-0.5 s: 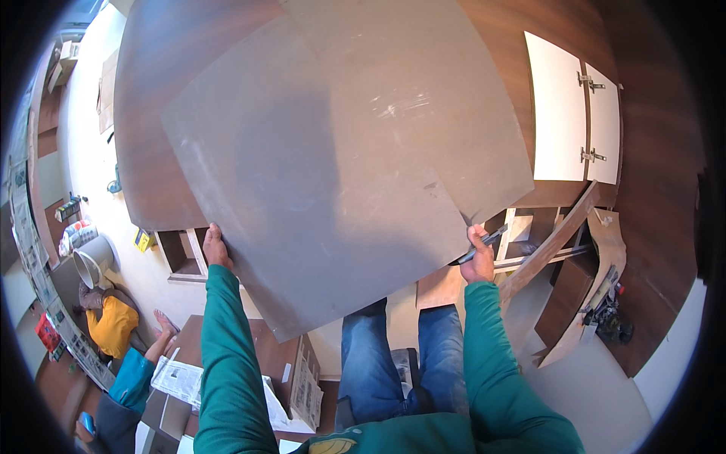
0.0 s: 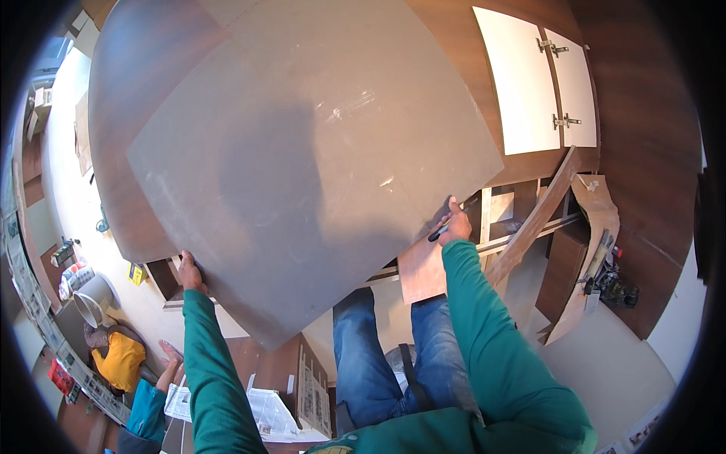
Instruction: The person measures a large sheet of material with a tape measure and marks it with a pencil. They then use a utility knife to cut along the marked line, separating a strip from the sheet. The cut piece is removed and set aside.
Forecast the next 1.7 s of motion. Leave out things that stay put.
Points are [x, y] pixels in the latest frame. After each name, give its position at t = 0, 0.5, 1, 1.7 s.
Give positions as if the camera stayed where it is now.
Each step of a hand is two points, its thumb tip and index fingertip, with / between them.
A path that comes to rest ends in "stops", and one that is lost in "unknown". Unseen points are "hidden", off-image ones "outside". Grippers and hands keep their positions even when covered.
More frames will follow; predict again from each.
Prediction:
large grey-brown laminate sheet: [312, 153] [323, 142] [365, 110] [346, 103]
dark utility knife: [446, 225] [501, 178] [547, 119] [474, 226]
left hand: [185, 250]/[192, 248] [212, 258]/[225, 254] [282, 239]/[292, 226] [318, 266]/[331, 262]
right hand: [453, 198]/[452, 207] [494, 163]/[499, 157] [537, 98]/[538, 96] [467, 219]/[468, 217]

